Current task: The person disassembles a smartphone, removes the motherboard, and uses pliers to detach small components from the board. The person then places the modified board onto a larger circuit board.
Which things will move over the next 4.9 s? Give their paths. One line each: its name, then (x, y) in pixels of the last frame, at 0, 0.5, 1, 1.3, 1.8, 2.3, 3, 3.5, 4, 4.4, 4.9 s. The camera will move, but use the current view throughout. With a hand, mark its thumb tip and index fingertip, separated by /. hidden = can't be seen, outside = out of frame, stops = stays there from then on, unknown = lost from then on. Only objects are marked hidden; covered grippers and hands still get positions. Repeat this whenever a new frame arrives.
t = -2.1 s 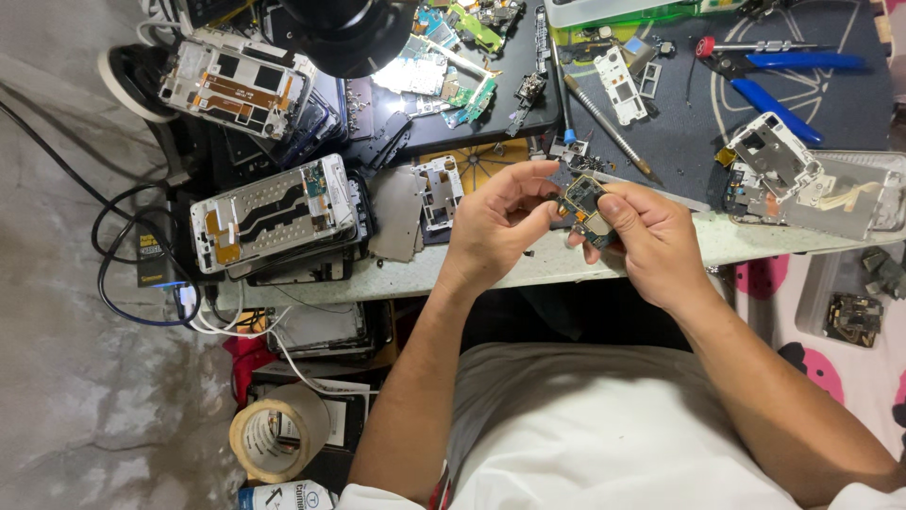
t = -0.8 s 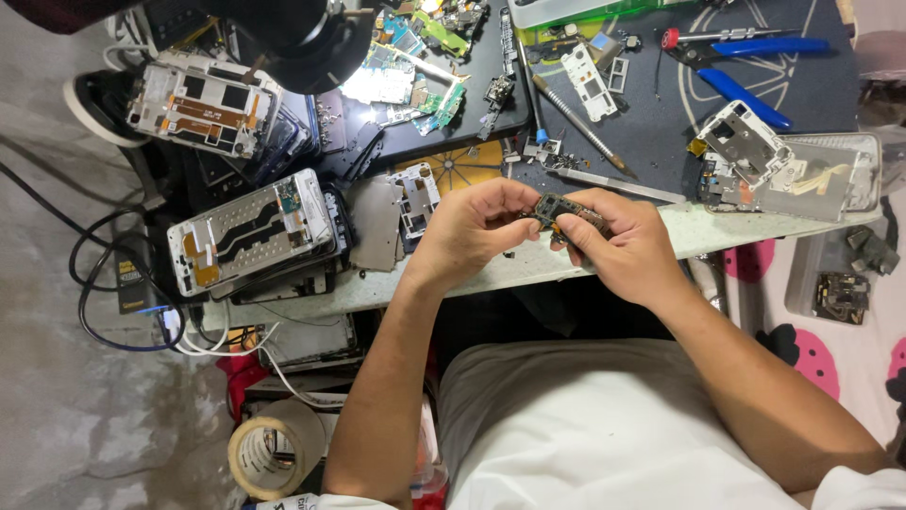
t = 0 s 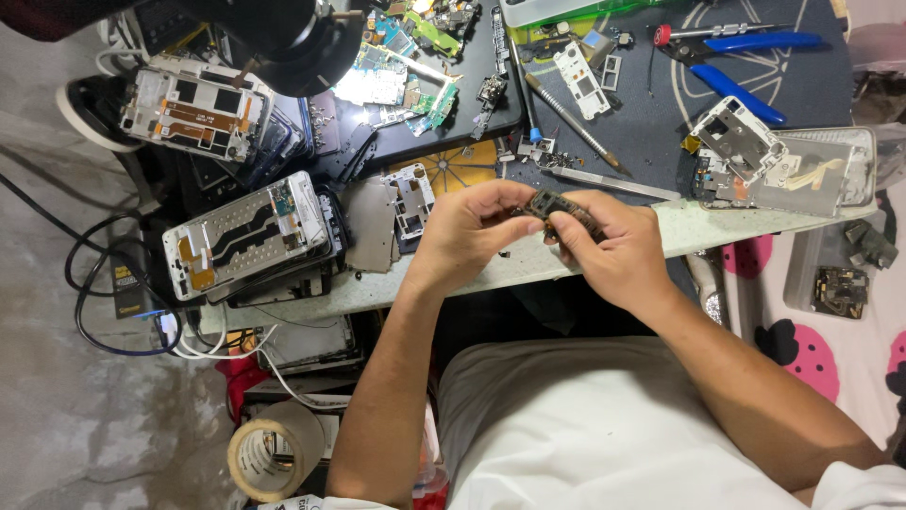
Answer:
small smartphone motherboard: (562, 213) (570, 202) (573, 199) (572, 202) (568, 208) (565, 200) (561, 202) (549, 196) (547, 198) (523, 186) (521, 189)
tiny dark board component: hidden (537, 200) (516, 193) (480, 128) hidden hidden hidden hidden hidden hidden hidden
left hand: (534, 224)/(537, 203) (528, 208)/(529, 195) (518, 202)/(512, 191) (474, 128)/(477, 120) (412, 22)/(412, 2) (415, 37)/(386, 24) (537, 203)/(540, 184) (520, 194)/(518, 171) (518, 194)/(516, 172) (520, 203)/(500, 158) (509, 199)/(494, 159)
right hand: (557, 216)/(551, 207) (562, 209)/(555, 200) (568, 201)/(559, 187) (564, 206)/(558, 199) (560, 213)/(554, 208) (570, 205)/(555, 197) (589, 193)/(560, 184) (586, 194)/(564, 175) (582, 198)/(560, 179) (586, 203)/(574, 174) (608, 194)/(609, 186)

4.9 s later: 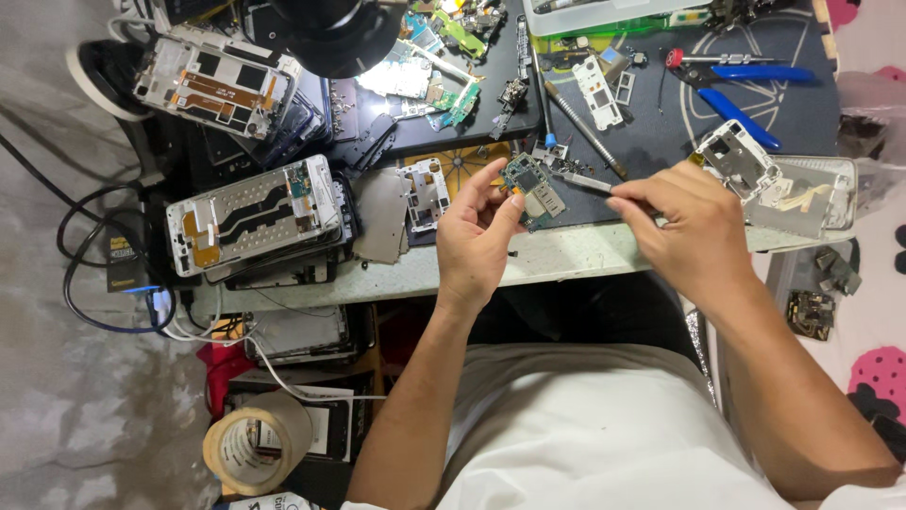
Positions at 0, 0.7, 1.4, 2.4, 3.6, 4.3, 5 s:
small smartphone motherboard: (532, 191) (538, 191) (536, 186) (541, 185) (580, 216) (566, 206) (562, 202)
blue-handled cutting pliers: (728, 84) (724, 81) (791, 77) (638, 213) (659, 186) (643, 247) (631, 252)
left hand: (520, 199)/(507, 161) (535, 212)/(513, 155) (532, 207)/(509, 152) (536, 209)/(514, 160) (571, 233)/(576, 207) (559, 222)/(562, 202) (556, 222)/(553, 185)
right hand: (617, 200)/(620, 193) (715, 109)/(742, 104) (783, 89)/(785, 86) (628, 241)/(610, 207) (622, 216)/(627, 184) (634, 272)/(642, 211) (637, 284)/(644, 225)

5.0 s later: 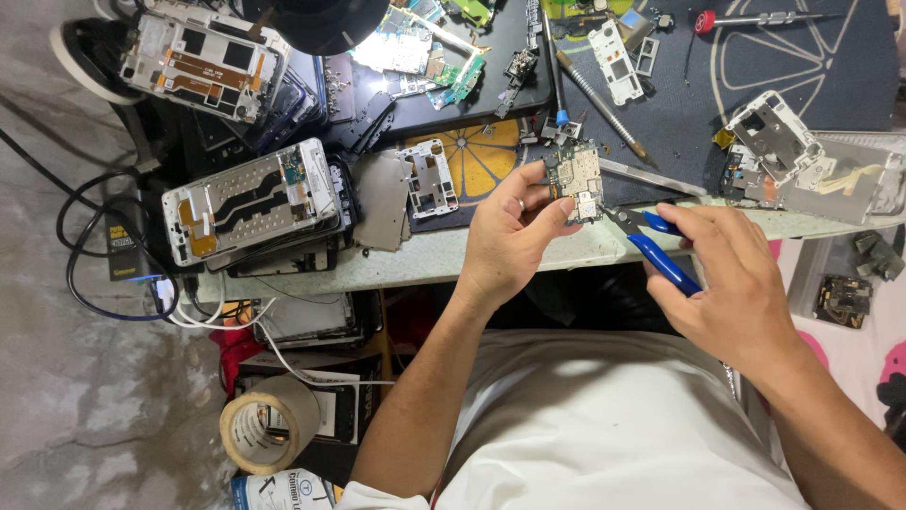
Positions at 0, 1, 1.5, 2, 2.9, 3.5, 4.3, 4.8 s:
small smartphone motherboard: (576, 183) (574, 187) (566, 182) (559, 184) stops
blue-handled cutting pliers: (650, 237) (649, 241) (639, 247) (633, 243) stops
left hand: (569, 204)/(567, 164) (562, 199)/(553, 154) (564, 201)/(536, 157) (565, 202)/(529, 170) stops
right hand: (656, 271)/(665, 207) (655, 278)/(663, 210) (651, 281)/(657, 215) (644, 281)/(652, 215) (640, 281)/(650, 216) (637, 282)/(649, 217) (621, 267)/(646, 222) (620, 266)/(646, 221)

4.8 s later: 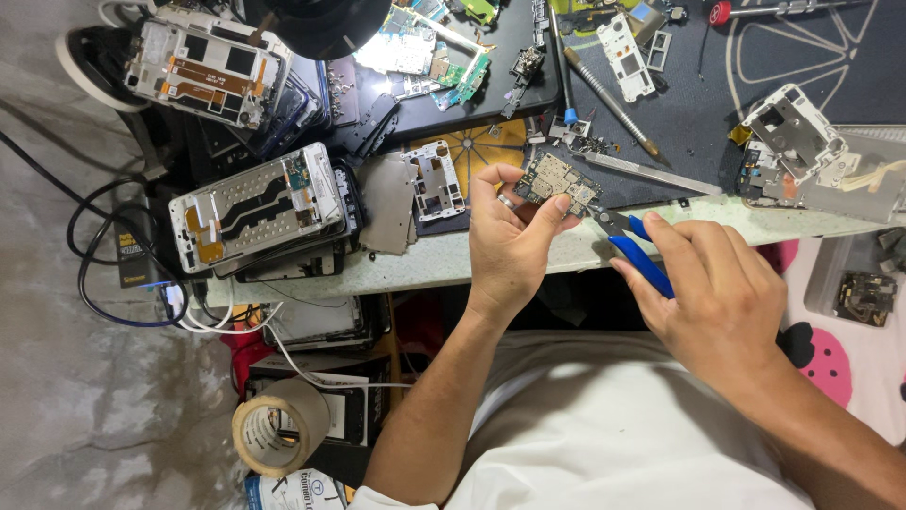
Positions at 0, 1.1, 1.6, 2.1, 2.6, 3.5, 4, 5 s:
small smartphone motherboard: (558, 184) (558, 185) (558, 185) (558, 187) (562, 186) (555, 181) (558, 182) (588, 187)
blue-handled cutting pliers: (631, 241) (638, 239) (638, 240) (640, 240) (645, 241) (663, 234) (656, 238) (651, 226)
left hand: (561, 197)/(527, 172) (560, 197)/(526, 172) (559, 198)/(527, 173) (561, 199)/(528, 171) (563, 199)/(530, 171) (557, 191)/(526, 158) (553, 193)/(529, 150) (583, 202)/(567, 186)
right hand: (625, 266)/(651, 221) (625, 263)/(650, 217) (623, 265)/(648, 219) (625, 268)/(647, 218) (631, 267)/(643, 222) (644, 255)/(671, 203) (636, 268)/(660, 212) (641, 255)/(675, 197)

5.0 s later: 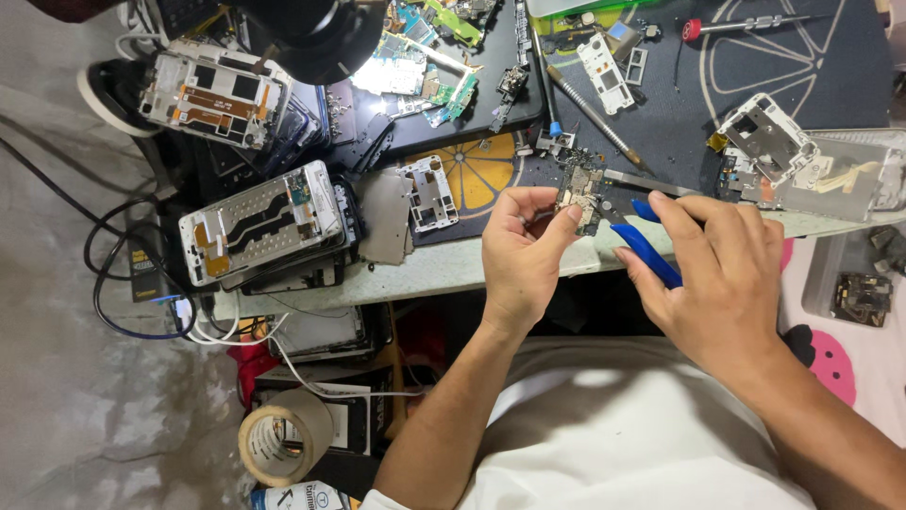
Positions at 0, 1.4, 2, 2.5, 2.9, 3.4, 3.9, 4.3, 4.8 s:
small smartphone motherboard: (579, 194) (594, 198) (595, 203) (599, 205) (601, 205) (603, 208) (602, 211) (602, 209) (595, 213)
blue-handled cutting pliers: (638, 229) (644, 227) (646, 228) (649, 228) (652, 228) (656, 234) (653, 237) (652, 238) (668, 236)
left hand: (574, 209)/(559, 194) (587, 210)/(580, 192) (588, 214)/(580, 194) (592, 213)/(585, 196) (592, 215)/(587, 196) (593, 215)/(590, 196) (588, 213)/(585, 194) stops
right hand: (631, 258)/(659, 201) (642, 254)/(660, 196) (643, 248)/(658, 197) (648, 251)/(659, 201) (654, 251)/(664, 205) (654, 248)/(665, 211) (645, 250)/(659, 212) (639, 251)/(653, 211) (648, 247)/(663, 209)

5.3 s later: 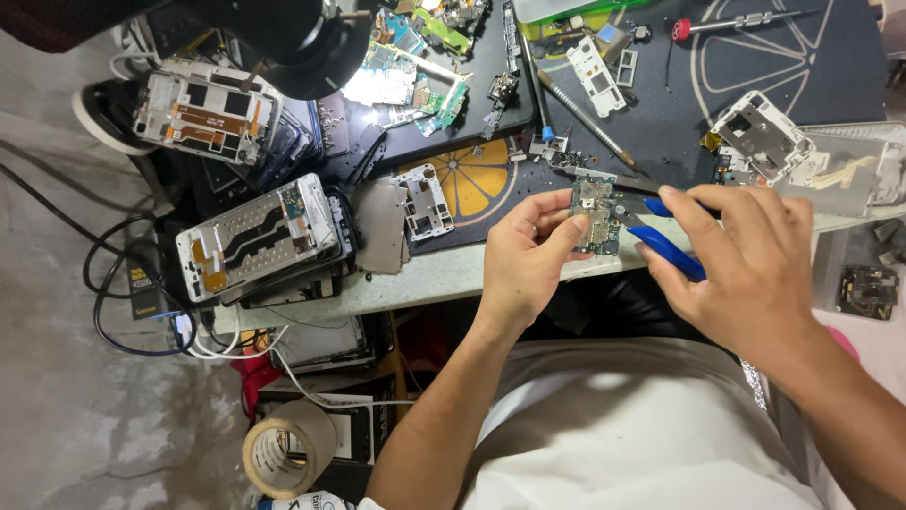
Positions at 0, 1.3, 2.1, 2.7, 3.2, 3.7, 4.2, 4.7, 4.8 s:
small smartphone motherboard: (595, 214) (587, 213) (583, 206) (597, 208) (584, 212) (582, 220) (574, 217) (587, 223) (590, 222)
blue-handled cutting pliers: (653, 227) (646, 233) (639, 230) (656, 231) (692, 218) (672, 234) (692, 232) (657, 211) (658, 209)
left hand: (581, 219)/(579, 197) (596, 219)/(592, 187) (584, 209)/(589, 185) (596, 212)/(600, 188) (590, 216)/(592, 190) (586, 217)/(584, 188) (594, 218)/(581, 186) (602, 222)/(593, 191) (604, 221)/(593, 190)
right hand: (652, 251)/(667, 194) (646, 246)/(661, 204) (636, 244)/(652, 203) (658, 250)/(671, 208) (685, 248)/(713, 185) (663, 258)/(690, 203) (658, 236)/(667, 219) (620, 223)/(617, 213) (622, 223)/(619, 211)

